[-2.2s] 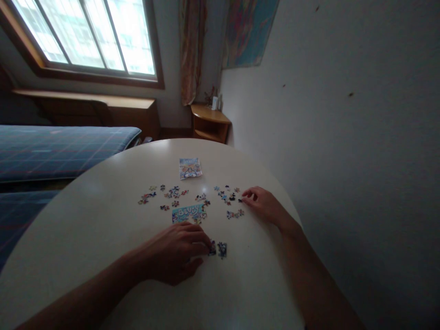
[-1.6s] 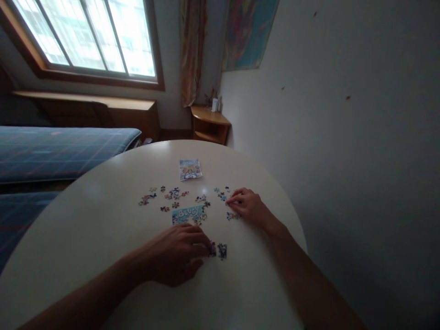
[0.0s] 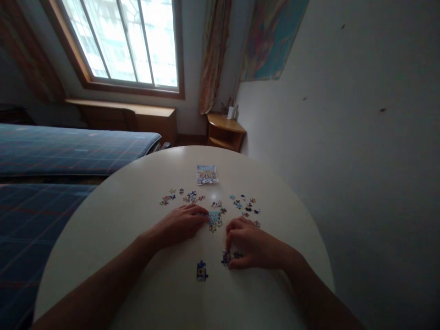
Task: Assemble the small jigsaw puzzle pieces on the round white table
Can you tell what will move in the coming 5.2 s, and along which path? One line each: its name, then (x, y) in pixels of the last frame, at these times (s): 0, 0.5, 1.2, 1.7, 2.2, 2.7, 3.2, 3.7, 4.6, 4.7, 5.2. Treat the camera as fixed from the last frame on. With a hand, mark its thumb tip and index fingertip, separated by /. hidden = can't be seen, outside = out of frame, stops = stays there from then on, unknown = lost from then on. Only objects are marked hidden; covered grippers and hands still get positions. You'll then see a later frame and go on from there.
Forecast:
pale single puzzle piece: (219, 204) (219, 204) (219, 204) (219, 204) (219, 204) (219, 204) (219, 204) (220, 203) (224, 239) stops
left hand: (201, 223)/(211, 222) (202, 225)/(211, 224) (209, 228)/(216, 229) (208, 226)/(215, 227) (207, 225)/(213, 227) (208, 226)/(214, 227) (223, 278)/(230, 275) (219, 279)/(229, 273) (218, 283)/(226, 269) (218, 286)/(226, 268) (219, 290)/(226, 269)
right hand: (231, 271)/(228, 254) (231, 270)/(227, 253) (263, 209)/(258, 207) (263, 209)/(257, 207) (260, 209)/(256, 207) (228, 205)/(227, 204) (218, 207)/(221, 204) (219, 206)/(224, 203) (229, 238)/(222, 239) stops

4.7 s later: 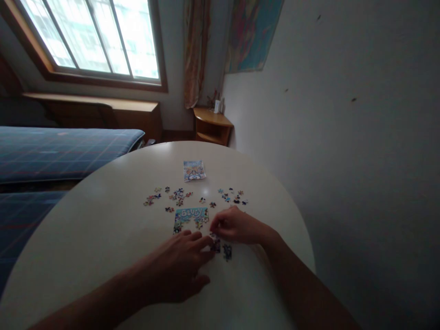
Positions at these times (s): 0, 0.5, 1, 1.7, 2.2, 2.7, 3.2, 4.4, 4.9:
pink-purple joined puzzle section: (216, 245) (216, 245) (216, 244) (211, 253) (207, 239) (208, 237) (210, 243) (211, 248) (211, 248)
small dark blue puzzle section: (228, 251) (228, 251) (228, 251) (228, 251) (228, 251) (228, 251) (228, 251) (229, 248) (224, 226)
blue and yellow joined puzzle section: (191, 268) (191, 268) (191, 268) (191, 268) (191, 268) (191, 268) (174, 265) (173, 263) (172, 267)
left hand: (207, 281)/(215, 262) (208, 284)/(215, 262) (210, 288)/(217, 263) (205, 298)/(214, 279) (201, 276)/(211, 259) (191, 255)/(205, 228) (178, 266)/(185, 210) (176, 252)/(180, 202) (194, 252)/(205, 224)
right hand: (218, 231)/(211, 234) (219, 234)/(212, 235) (220, 232)/(215, 233) (229, 204)/(224, 201) (217, 215)/(212, 213) (209, 238)/(211, 227) (211, 251)/(210, 238) (231, 248)/(228, 232) (224, 224)/(224, 223)

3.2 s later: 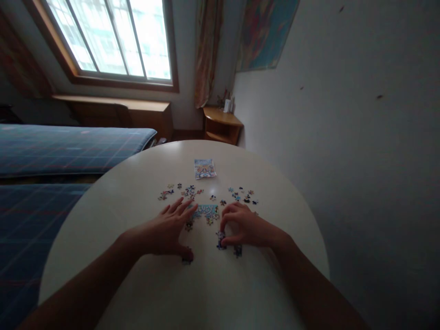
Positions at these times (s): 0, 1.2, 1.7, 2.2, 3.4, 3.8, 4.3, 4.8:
small dark blue puzzle section: (238, 250) (239, 245) (235, 224) (230, 223) (221, 227) (221, 228) (221, 227) (226, 223)
left hand: (191, 258)/(197, 206) (189, 245)/(192, 198) (206, 246)/(216, 220) (225, 291)/(231, 261) (226, 298)/(232, 270) stops
right hand: (222, 247)/(221, 234) (241, 245)/(238, 230) (235, 222)/(234, 220) (233, 230)/(230, 220) (224, 233)/(222, 226) (224, 234)/(222, 226) (223, 230)/(221, 223) (227, 228)/(227, 220)

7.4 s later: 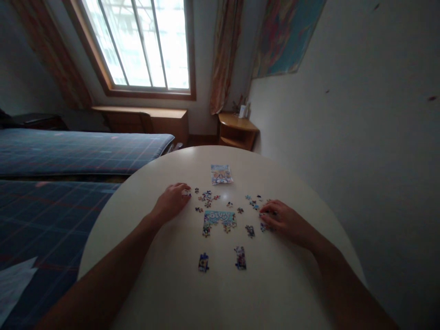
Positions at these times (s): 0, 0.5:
left hand: (187, 195)/(189, 191) (196, 199)/(201, 197)

